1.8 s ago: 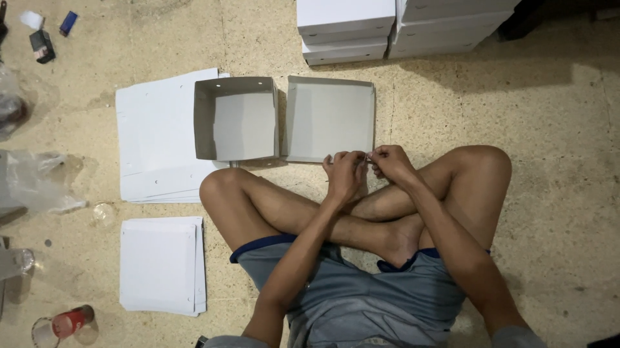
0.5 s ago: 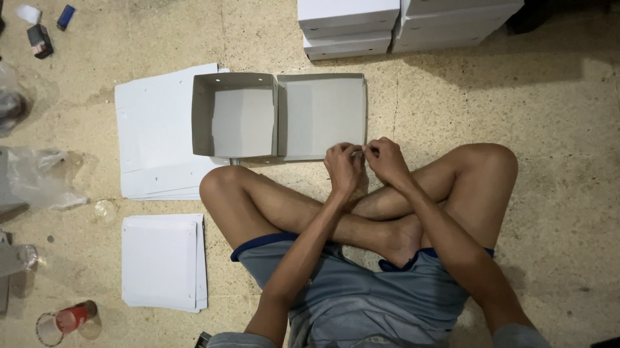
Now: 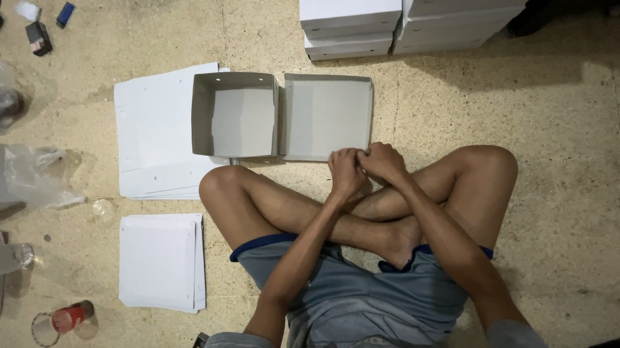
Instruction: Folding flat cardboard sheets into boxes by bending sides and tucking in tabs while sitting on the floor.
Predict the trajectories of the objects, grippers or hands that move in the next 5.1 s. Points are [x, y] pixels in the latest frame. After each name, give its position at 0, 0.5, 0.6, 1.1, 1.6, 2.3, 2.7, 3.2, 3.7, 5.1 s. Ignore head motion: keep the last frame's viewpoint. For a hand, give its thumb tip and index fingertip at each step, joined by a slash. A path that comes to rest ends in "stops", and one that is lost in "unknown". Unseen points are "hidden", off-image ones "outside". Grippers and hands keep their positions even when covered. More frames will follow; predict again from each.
shallow white cardboard lid with grey inside: [327, 118] [326, 121] [327, 121] [332, 117] [350, 121] [340, 129] [340, 132] [325, 145] [319, 145] [320, 112]
left hand: [359, 167]/[363, 153] [355, 161]/[358, 142] [353, 159]/[357, 142] [352, 156]/[353, 143] [316, 149]/[301, 129] [298, 113]/[291, 100] [318, 125]/[307, 110] [352, 138]/[349, 126] [370, 164]/[364, 161] [355, 152]/[357, 147]
right hand: [362, 155]/[371, 166] [363, 155]/[373, 164] [363, 155]/[373, 165] [362, 155]/[376, 161] [356, 159]/[359, 173] [380, 148]/[381, 151] [386, 117]/[395, 108] [373, 151]/[376, 156] [367, 151]/[368, 159] [360, 142]/[363, 150]

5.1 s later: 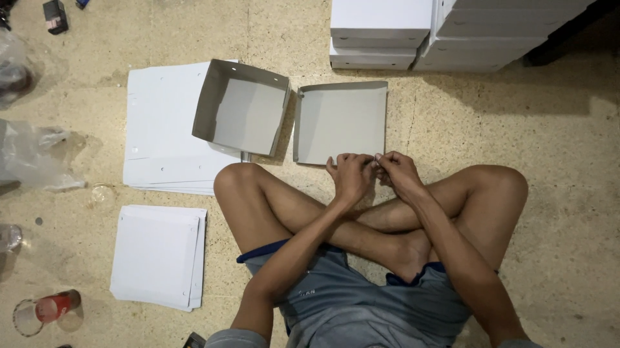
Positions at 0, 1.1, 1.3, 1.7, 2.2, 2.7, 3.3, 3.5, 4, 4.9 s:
shallow white cardboard lid with grey inside: [340, 124] [337, 123] [335, 122] [335, 123] [333, 125] [342, 128] [345, 138] [345, 138] [347, 152] [348, 144]
left hand: [370, 166]/[372, 161] [364, 163]/[366, 160] [364, 163]/[366, 160] [366, 165]/[369, 161] [365, 168]/[369, 161] [368, 173]/[372, 158] [367, 179]/[371, 171] [367, 178]/[369, 170] [368, 178]/[366, 174] [393, 101]/[396, 94]
right hand: [377, 156]/[378, 165] [373, 158]/[370, 161] [373, 158]/[370, 160] [371, 159]/[370, 163] [372, 161]/[370, 166] [375, 172]/[378, 173] [373, 175]/[382, 185] [374, 175]/[382, 185] [379, 179]/[392, 193] [406, 123]/[411, 125]

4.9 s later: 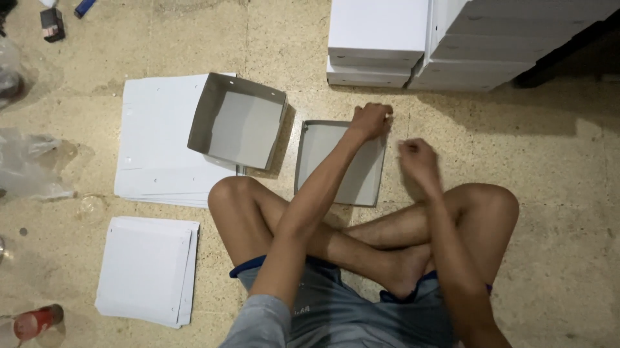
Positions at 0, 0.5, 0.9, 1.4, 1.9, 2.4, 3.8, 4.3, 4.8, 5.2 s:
shallow white cardboard lid with grey inside: [341, 163] [337, 168] [334, 172] [331, 172] [329, 175] [329, 176] [327, 179] [327, 178] [327, 178] [344, 180]
left hand: [385, 123]/[389, 115] [378, 132]/[382, 133] [375, 135]/[376, 136] [377, 134]/[373, 136] [371, 142]/[366, 146] [366, 147]/[368, 144] [363, 153]/[364, 151] [365, 153]/[368, 148] [359, 157]/[366, 147] [308, 154]/[295, 142]
right hand: [399, 148]/[403, 149] [385, 142]/[380, 145] [379, 147]/[377, 151] [379, 149]/[376, 153] [376, 150]/[373, 154] [375, 148]/[371, 149] [371, 155]/[369, 155] [370, 154]/[368, 154] [368, 151]/[372, 154] [381, 147]/[382, 150]

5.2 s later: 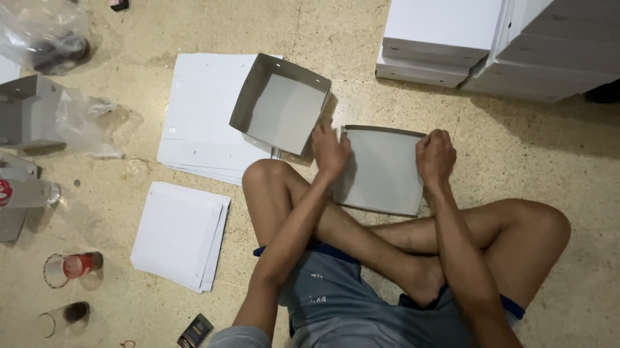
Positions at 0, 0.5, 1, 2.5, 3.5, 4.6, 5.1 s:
shallow white cardboard lid with grey inside: [382, 170] [391, 166] [395, 166] [394, 165] [403, 147] [404, 245] [407, 244]
left hand: [348, 139]/[336, 125] [355, 123]/[365, 108] [360, 122]/[371, 124] [360, 122]/[371, 120] [349, 122]/[353, 114] [368, 193]/[382, 191] [370, 185]/[382, 184]
right hand: [426, 141]/[427, 144] [436, 135]/[441, 131] [441, 133]/[430, 126] [438, 133]/[428, 127] [433, 144]/[447, 126] [452, 212]/[442, 199] [455, 218]/[443, 207]

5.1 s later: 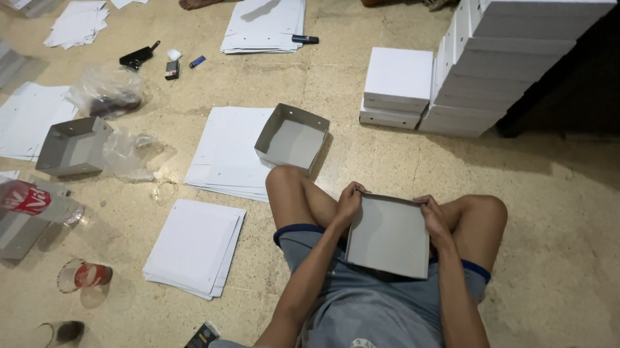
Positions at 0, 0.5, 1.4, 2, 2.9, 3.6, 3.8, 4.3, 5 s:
shallow white cardboard lid with grey inside: [389, 236] [392, 237] [385, 272] [380, 273] [385, 244] [396, 269] [419, 270] [432, 243] [422, 248]
deep grey cardboard box base: [293, 139] [293, 139] [293, 139] [293, 139] [293, 139] [293, 139] [293, 139] [299, 138] [374, 165]
left hand: [358, 191]/[366, 190] [360, 193]/[368, 190] [348, 225]/[356, 213] [347, 232]/[339, 219] [347, 233]/[327, 206] [374, 251]/[375, 240] [382, 246]/[378, 224] [328, 162]/[329, 161] [392, 185]/[389, 173]
right hand: [421, 206]/[412, 201] [423, 207]/[417, 197] [417, 227]/[412, 221] [411, 229]/[407, 230] [434, 235]/[443, 209] [407, 241]/[392, 242] [407, 245]/[388, 245] [436, 261]/[401, 248] [442, 253]/[418, 256]

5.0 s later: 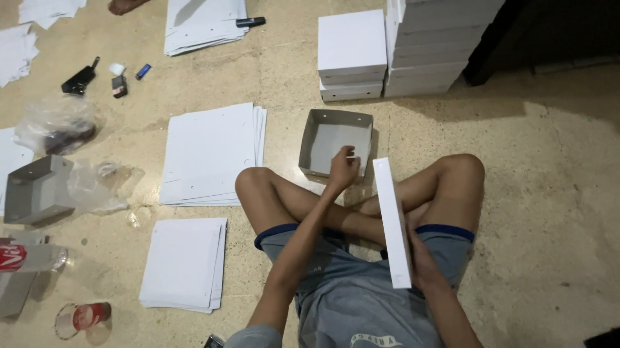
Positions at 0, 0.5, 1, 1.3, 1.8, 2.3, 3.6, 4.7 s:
shallow white cardboard lid with grey inside: [392, 222] [369, 166] [340, 133] [342, 139] [343, 138] [342, 138] [332, 138] [340, 132]
left hand: [357, 162]/[352, 150] [329, 171]/[326, 168] [310, 140]/[305, 141] [308, 146]/[306, 149] [311, 153]/[308, 160] [310, 151]/[307, 160] [317, 149]/[297, 141] [308, 150]/[285, 146]
right hand: [410, 225]/[391, 229] [403, 168]/[406, 173] [368, 141]/[377, 143] [368, 150]/[379, 147] [362, 162]/[369, 168] [361, 169]/[370, 173] [353, 163]/[356, 169] [342, 178]/[340, 182]

